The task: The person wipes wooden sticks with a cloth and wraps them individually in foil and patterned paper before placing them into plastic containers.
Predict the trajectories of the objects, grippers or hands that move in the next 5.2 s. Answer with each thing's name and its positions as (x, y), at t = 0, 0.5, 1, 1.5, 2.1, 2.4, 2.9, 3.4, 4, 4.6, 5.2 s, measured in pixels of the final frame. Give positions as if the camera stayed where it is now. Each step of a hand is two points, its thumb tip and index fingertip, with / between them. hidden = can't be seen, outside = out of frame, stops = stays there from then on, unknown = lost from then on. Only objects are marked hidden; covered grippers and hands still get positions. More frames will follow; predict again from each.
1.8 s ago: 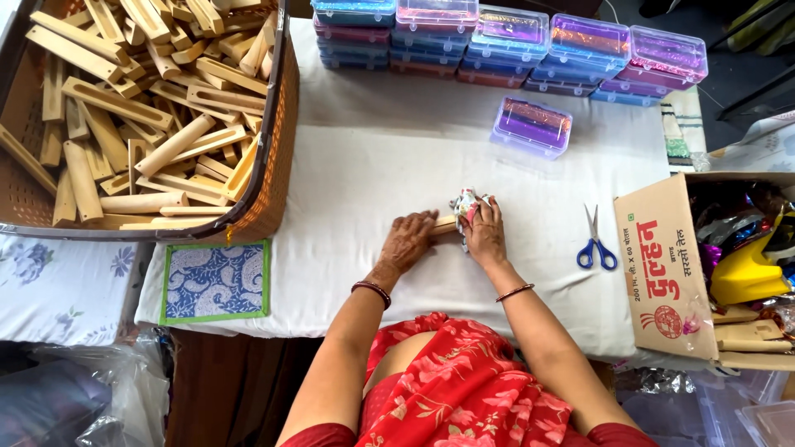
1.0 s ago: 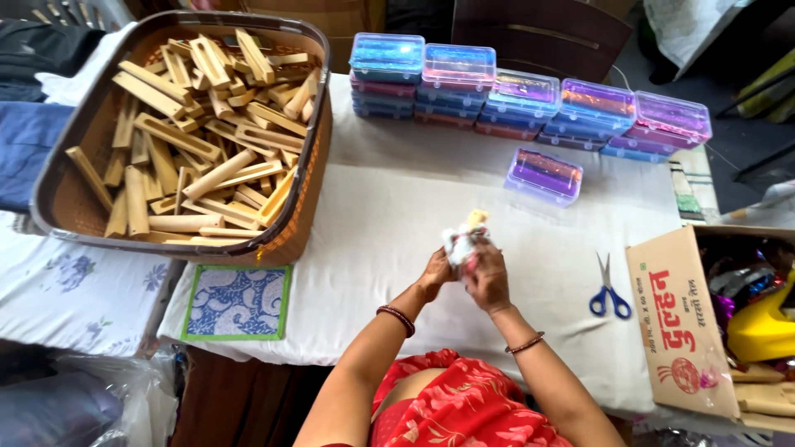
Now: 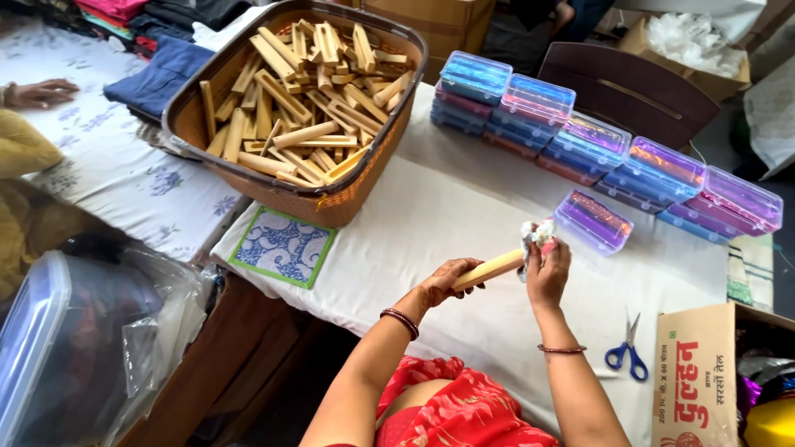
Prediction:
floral wiping cloth: (535, 237) (475, 235) (433, 240) (456, 233) (441, 235) (458, 241) (469, 221) (496, 197) (493, 205) (482, 218) (473, 202)
grooved wooden stick: (488, 269) (451, 267) (441, 252) (446, 246) (430, 245) (436, 247) (454, 224) (453, 221) (459, 213) (450, 220) (447, 240)
left hand: (468, 261)/(485, 266) (446, 256)/(457, 264) (432, 245)/(440, 257) (449, 255)/(445, 241) (428, 259)/(433, 244) (432, 254)/(434, 238) (448, 232)/(450, 226) (442, 220)/(456, 215) (447, 212)/(463, 209) (440, 215)/(445, 207) (454, 217)/(463, 207)
right hand: (520, 249)/(534, 239) (471, 244)/(489, 233) (420, 255)/(439, 238) (458, 246)/(464, 235) (449, 242)/(452, 231) (456, 247)/(468, 238) (470, 223)/(477, 219) (489, 202)/(499, 185) (481, 209)/(492, 196) (470, 215)/(481, 215) (464, 207)/(487, 195)

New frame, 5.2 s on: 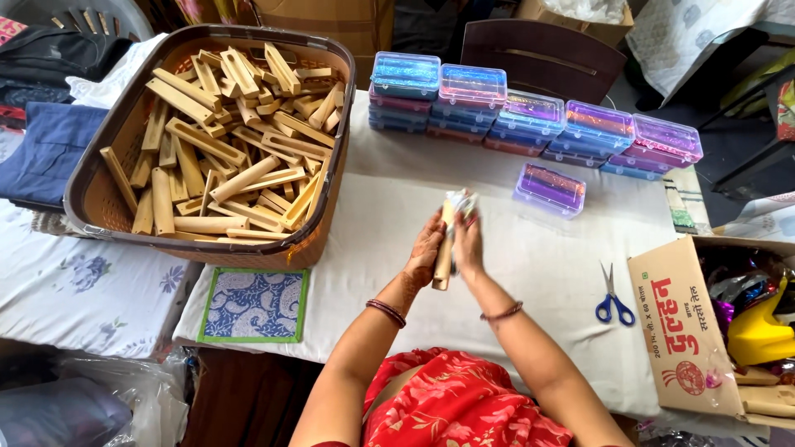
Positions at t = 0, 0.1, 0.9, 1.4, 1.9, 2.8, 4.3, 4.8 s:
floral wiping cloth: (462, 205) (441, 230) (434, 250) (413, 249) (470, 233) (438, 235) (467, 220) (461, 238)
grooved wooden stick: (445, 248) (428, 224) (415, 259) (446, 256) (431, 258) (440, 256) (447, 253) (448, 264)
left hand: (443, 224)/(447, 210) (431, 219)/(424, 202) (409, 268)/(408, 249) (406, 271)/(405, 248) (419, 272)/(414, 255) (410, 268)/(408, 253) (443, 239)/(454, 241) (446, 256)/(454, 261)
right hand: (457, 212)/(473, 194) (443, 234)/(446, 218) (443, 261)/(439, 245) (419, 262)/(417, 238) (453, 256)/(451, 249) (425, 270)/(419, 245) (447, 242)/(457, 225) (447, 256)/(455, 248)

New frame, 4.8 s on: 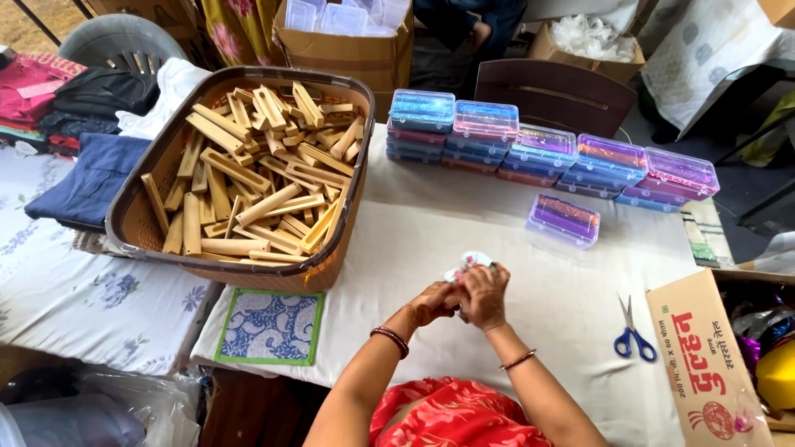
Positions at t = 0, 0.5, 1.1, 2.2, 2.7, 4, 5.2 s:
floral wiping cloth: (470, 266) (443, 278) (435, 279) (485, 279) (478, 248) (465, 246) (446, 254)
grooved wooden stick: (457, 292) (466, 286) (467, 293) (468, 295) (453, 276) (440, 283) (432, 277)
left hand: (455, 284)/(464, 289) (441, 305)/(441, 297) (434, 304)/(435, 291) (455, 301)/(461, 279) (448, 262)/(464, 268) (441, 265)/(449, 269) (433, 302)/(426, 283)
right hand: (455, 284)/(463, 276) (443, 291)/(445, 279) (444, 291)/(442, 278) (484, 300)/(488, 282) (449, 275)/(457, 255) (459, 260)/(462, 254) (445, 281)/(449, 259)

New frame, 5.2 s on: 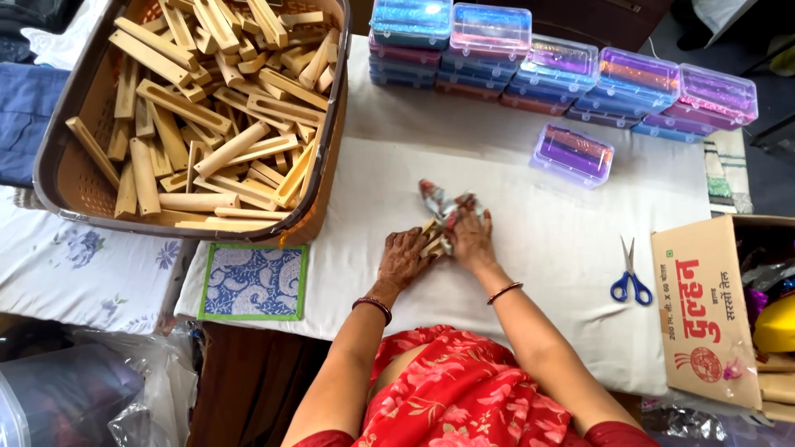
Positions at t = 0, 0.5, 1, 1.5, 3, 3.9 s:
floral wiping cloth: (445, 206) (446, 211) (464, 206) (442, 209) (449, 192) (470, 226)
grooved wooden stick: (430, 231) (433, 239) (441, 237) (433, 239) (429, 219) (448, 230)
grooved wooden stick: (435, 247) (438, 252) (442, 251) (436, 254) hidden (393, 234)
left hand: (431, 258)/(424, 237) (428, 258)/(430, 239) (426, 256)/(431, 239) (425, 255)/(427, 243) (429, 190)/(439, 177) (441, 239)/(443, 226)
right hand: (443, 236)/(448, 212) (446, 238)/(445, 214) (462, 238)/(455, 218) (451, 237)/(442, 221) (443, 221)/(442, 208) (472, 248)/(473, 233)

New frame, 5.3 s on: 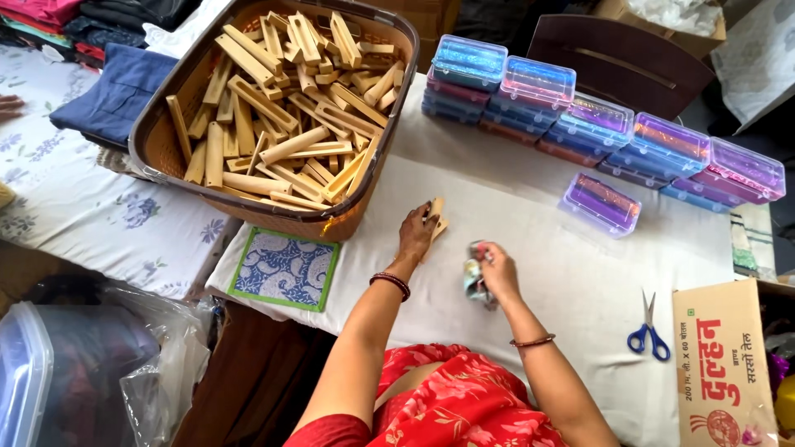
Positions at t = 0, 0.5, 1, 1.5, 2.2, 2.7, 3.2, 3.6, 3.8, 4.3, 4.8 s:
floral wiping cloth: (477, 273) (496, 259) (500, 252) (490, 252) (522, 251) (489, 246) (471, 250) (510, 247) (491, 237) (504, 226) (533, 216)
grooved wooden stick: (434, 215) (452, 237) (463, 258) (466, 261) (482, 260) (469, 260) (460, 263) (494, 259) (486, 231) (478, 241) (485, 244)
left hand: (436, 216)/(430, 202) (441, 251)/(459, 237) (444, 273)/(445, 252) (452, 267)/(454, 250) (455, 272)/(456, 254) (449, 268)/(455, 253) (449, 269)/(453, 257) (473, 267)/(484, 251) (476, 240)/(482, 237) (471, 237)/(484, 234) (469, 238)/(482, 240)
right hand: (477, 258)/(474, 249) (498, 270)/(502, 249) (504, 255)/(505, 238) (497, 266)/(497, 250) (517, 260)/(518, 244) (496, 266)/(494, 247) (470, 274)/(474, 255) (512, 266)/(513, 251) (500, 259)/(505, 240) (515, 242)/(519, 225) (528, 228)/(534, 220)

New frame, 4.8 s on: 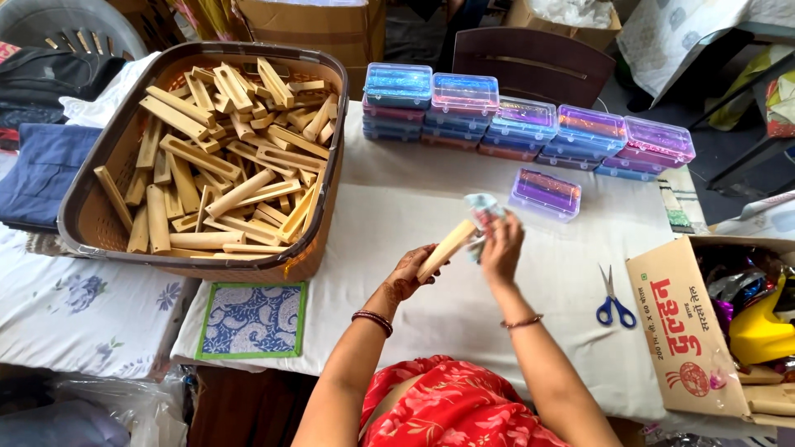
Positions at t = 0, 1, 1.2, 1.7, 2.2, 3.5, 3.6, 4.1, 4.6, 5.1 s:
floral wiping cloth: (483, 215) (468, 259) (451, 237) (484, 243) (443, 260) (458, 262) (465, 264) (457, 261) (479, 261) (475, 240)
grooved wooden stick: (446, 250) (439, 272) (438, 268) (446, 265) (425, 274) (427, 270) (435, 267) (430, 268) (447, 250) (446, 261)
left hand: (430, 248)/(443, 247) (419, 286)/(417, 266) (422, 280)/(418, 263) (424, 281)/(420, 263) (418, 282)/(416, 264) (422, 282)/(417, 262) (421, 280)/(420, 261) (422, 279)/(419, 261) (440, 267)/(440, 250) (427, 260)/(440, 259)
right hand: (481, 227)/(485, 218) (476, 270)/(472, 254) (460, 254)/(459, 238) (478, 257)/(479, 247) (439, 278)/(434, 258) (442, 266)/(444, 250) (462, 261)/(462, 246) (446, 274)/(443, 251) (479, 263)/(474, 244) (470, 238)/(472, 229)

